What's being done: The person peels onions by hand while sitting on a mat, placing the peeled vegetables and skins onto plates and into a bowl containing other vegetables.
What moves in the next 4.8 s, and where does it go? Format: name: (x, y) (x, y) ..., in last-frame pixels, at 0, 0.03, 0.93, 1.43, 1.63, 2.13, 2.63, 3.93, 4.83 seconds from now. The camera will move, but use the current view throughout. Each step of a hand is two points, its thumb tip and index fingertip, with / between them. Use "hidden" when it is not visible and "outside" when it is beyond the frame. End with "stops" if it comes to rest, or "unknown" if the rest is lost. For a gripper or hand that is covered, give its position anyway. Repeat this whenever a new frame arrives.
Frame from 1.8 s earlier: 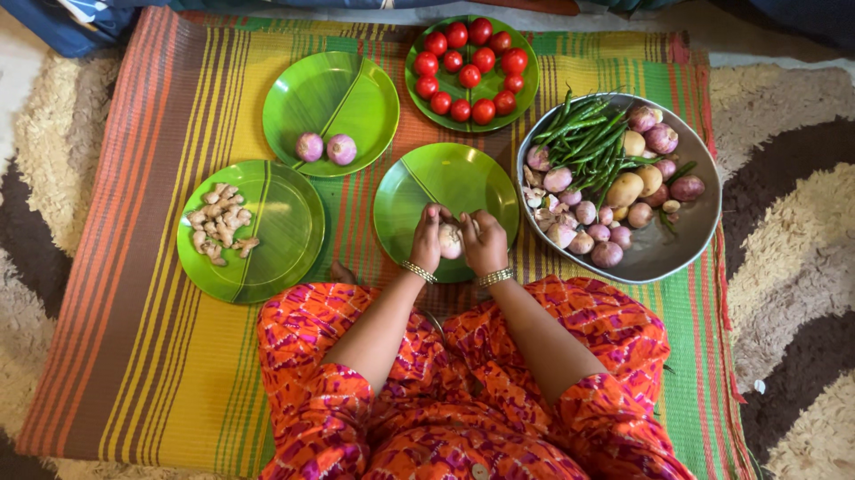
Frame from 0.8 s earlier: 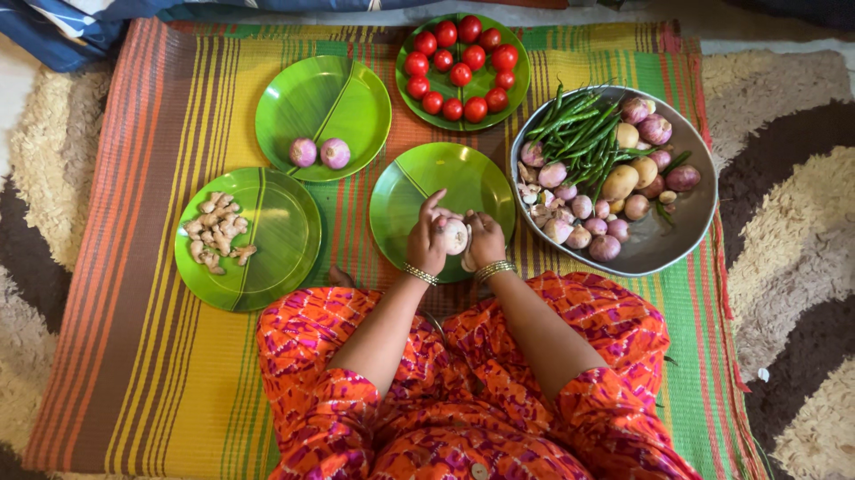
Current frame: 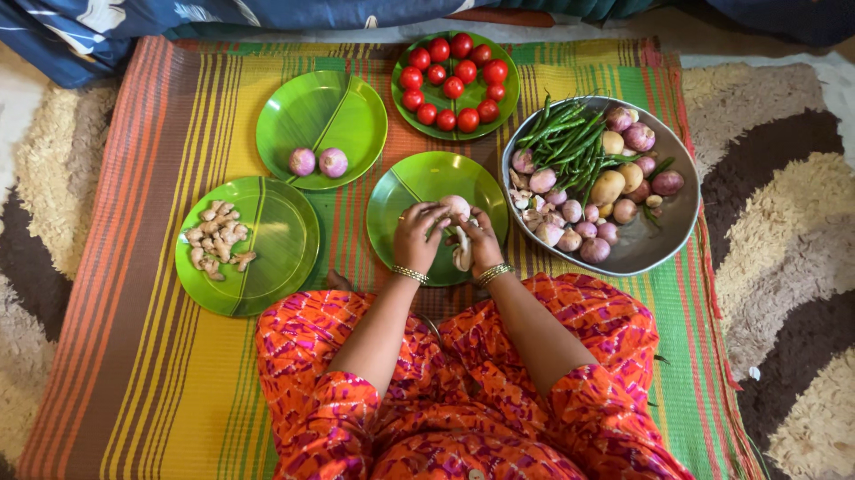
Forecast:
pale pink onion: (454, 209) (453, 210) (458, 218) (458, 215) (456, 218) (471, 219) (468, 215) (456, 218) (441, 223)
left hand: (446, 222)/(445, 208) (444, 221)/(444, 209) (440, 219)/(437, 214) (445, 222)/(440, 221) (441, 225)/(435, 221) (472, 246)/(462, 243) (444, 222)/(439, 217) (473, 245)/(448, 199) (451, 240)/(437, 208)
right hand: (463, 216)/(462, 208) (463, 217)/(461, 209) (474, 215)/(458, 219) (466, 220)/(467, 209) (461, 227)/(467, 212) (486, 211)/(475, 226) (487, 208)/(465, 214) (483, 211)/(454, 226) (457, 229)/(462, 222)

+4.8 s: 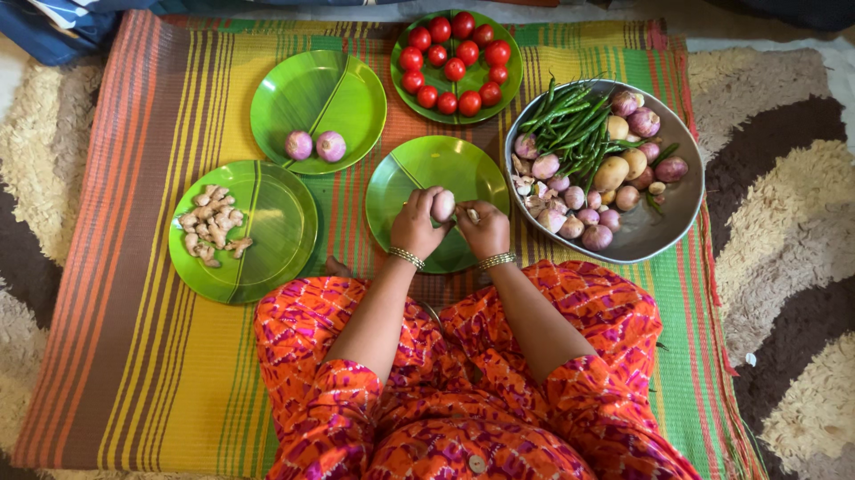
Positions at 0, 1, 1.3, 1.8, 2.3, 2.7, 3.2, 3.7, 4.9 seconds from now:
pale pink onion: (442, 204) (440, 199) (450, 212) (468, 232) (440, 204) (444, 198) stops
small beige cloth: (470, 216) (476, 221) (464, 212) (462, 227) (459, 241) (462, 232) (475, 211) (476, 210) (485, 207)
left hand: (453, 222)/(439, 189) (460, 214)/(435, 185) (452, 210)/(451, 205) (467, 235)/(469, 215) (430, 205)/(432, 187) (451, 217)/(430, 185) (454, 208)/(437, 181) (449, 210)/(428, 190) (451, 209)/(431, 186)
right hand: (458, 211)/(463, 204) (490, 190)/(489, 188) (459, 210)/(459, 202) (470, 212)/(472, 213) (467, 205)/(455, 224) (480, 195)/(462, 205) (459, 206)/(459, 198) (458, 205)/(460, 193) (470, 197)/(473, 196)

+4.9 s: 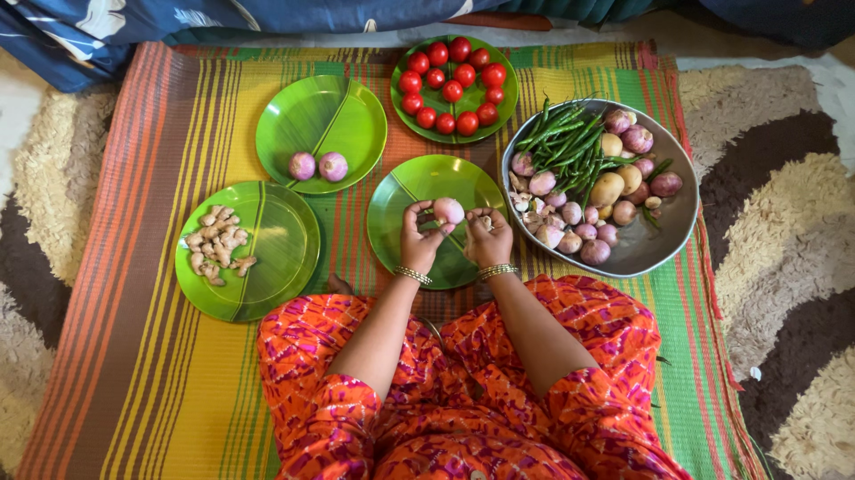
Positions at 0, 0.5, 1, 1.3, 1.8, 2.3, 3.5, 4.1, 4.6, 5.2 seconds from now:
small beige cloth: (485, 224) (477, 227) (482, 227) (476, 230) (476, 229) (475, 229) (475, 230) (475, 230) (476, 229) (463, 241)
left hand: (452, 227)/(431, 204) (445, 224)/(426, 204) (444, 220)/(431, 203) (437, 214)/(421, 200) (441, 219)/(428, 198) (439, 216)/(428, 200) (435, 217)/(421, 195) (436, 217)/(424, 195) (430, 220)/(425, 196) (433, 226)/(434, 201)
right hand: (470, 215)/(473, 214) (462, 221)/(464, 215) (467, 223)/(470, 215) (463, 225)/(463, 219) (463, 225)/(465, 219) (463, 225)/(466, 221) (459, 222)/(462, 220) (458, 223)/(461, 221) (466, 220)/(461, 218) (450, 235)/(456, 224)

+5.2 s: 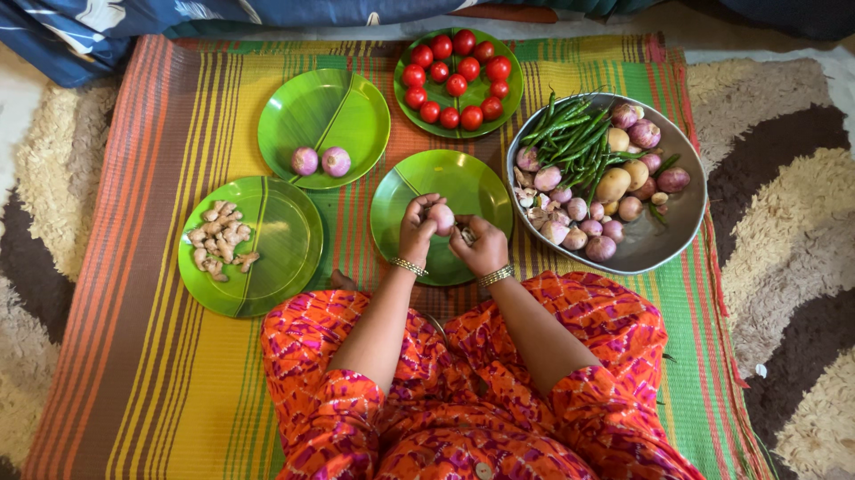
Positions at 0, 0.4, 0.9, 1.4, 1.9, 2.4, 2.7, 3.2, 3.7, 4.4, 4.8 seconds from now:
left hand: (435, 221)/(436, 196) (434, 224)/(436, 199) (437, 227)/(440, 200) (434, 224)/(433, 196) (438, 229)/(443, 202) (434, 228)/(438, 198) (413, 210)/(430, 199) (427, 204)/(442, 218) (430, 208)/(440, 227) stops
right hand: (453, 230)/(459, 218) (452, 229)/(459, 222) (448, 236)/(457, 228) (459, 224)/(460, 219) (449, 241)/(458, 226) (465, 228)/(459, 222) (461, 233)/(457, 217) (436, 241)/(446, 220) (435, 243)/(452, 223) (436, 244)/(450, 223) (437, 244)/(451, 235)

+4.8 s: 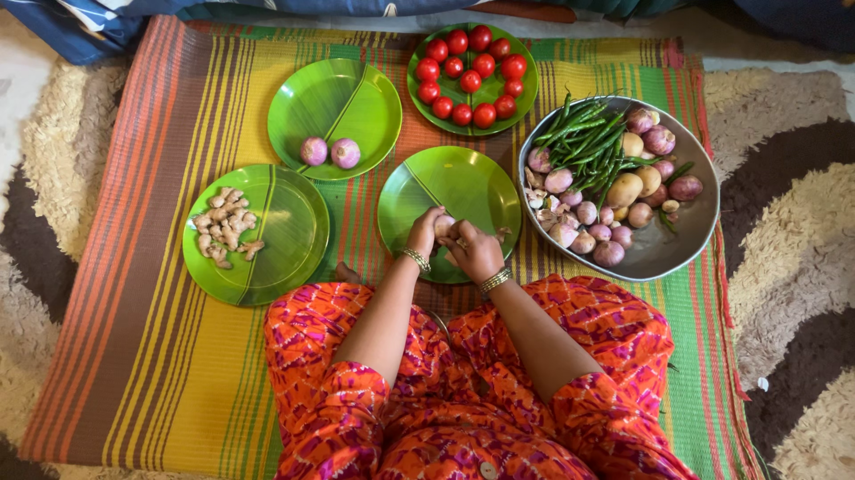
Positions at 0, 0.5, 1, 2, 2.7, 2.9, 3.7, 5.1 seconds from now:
left hand: (438, 207)/(446, 219) (438, 207)/(447, 214) (435, 204)/(446, 213) (420, 199)/(433, 211) (434, 206)/(443, 223) (438, 209)/(443, 228) (432, 207)/(444, 216) (451, 222)/(462, 239)
right hand: (443, 241)/(458, 233) (443, 241)/(457, 234) (456, 232)/(458, 218) (452, 235)/(456, 230) (450, 236)/(458, 215) (453, 236)/(459, 219) (453, 233)/(456, 217) (484, 203)/(480, 219)

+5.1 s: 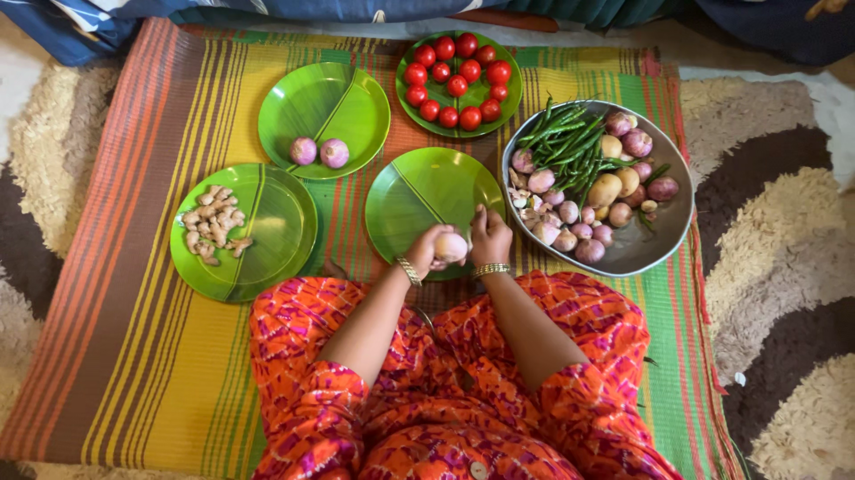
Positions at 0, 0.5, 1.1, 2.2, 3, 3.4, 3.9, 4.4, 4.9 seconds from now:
pale pink onion: (450, 247) (412, 181) (392, 152) (446, 245) (452, 235) (420, 246) (428, 235) (428, 246) (431, 244)
small beige cloth: hidden (487, 202) (482, 112) (469, 247) (485, 239) (474, 242) (461, 234) (445, 247) (467, 248)
left hand: (447, 228)/(458, 245) (384, 156)/(429, 168) (364, 130)/(407, 141) (437, 246)/(440, 233) (435, 238)/(446, 217) (388, 219)/(431, 211) (402, 214)/(427, 218) (408, 218)/(430, 229) (402, 225)/(421, 215)
right hand: (480, 209)/(476, 224) (503, 180)/(490, 185) (514, 60)/(497, 72) (482, 220)/(475, 221) (497, 202)/(490, 226) (486, 219)/(480, 217) (462, 224)/(467, 217) (443, 240)/(448, 232) (463, 229)/(465, 225)

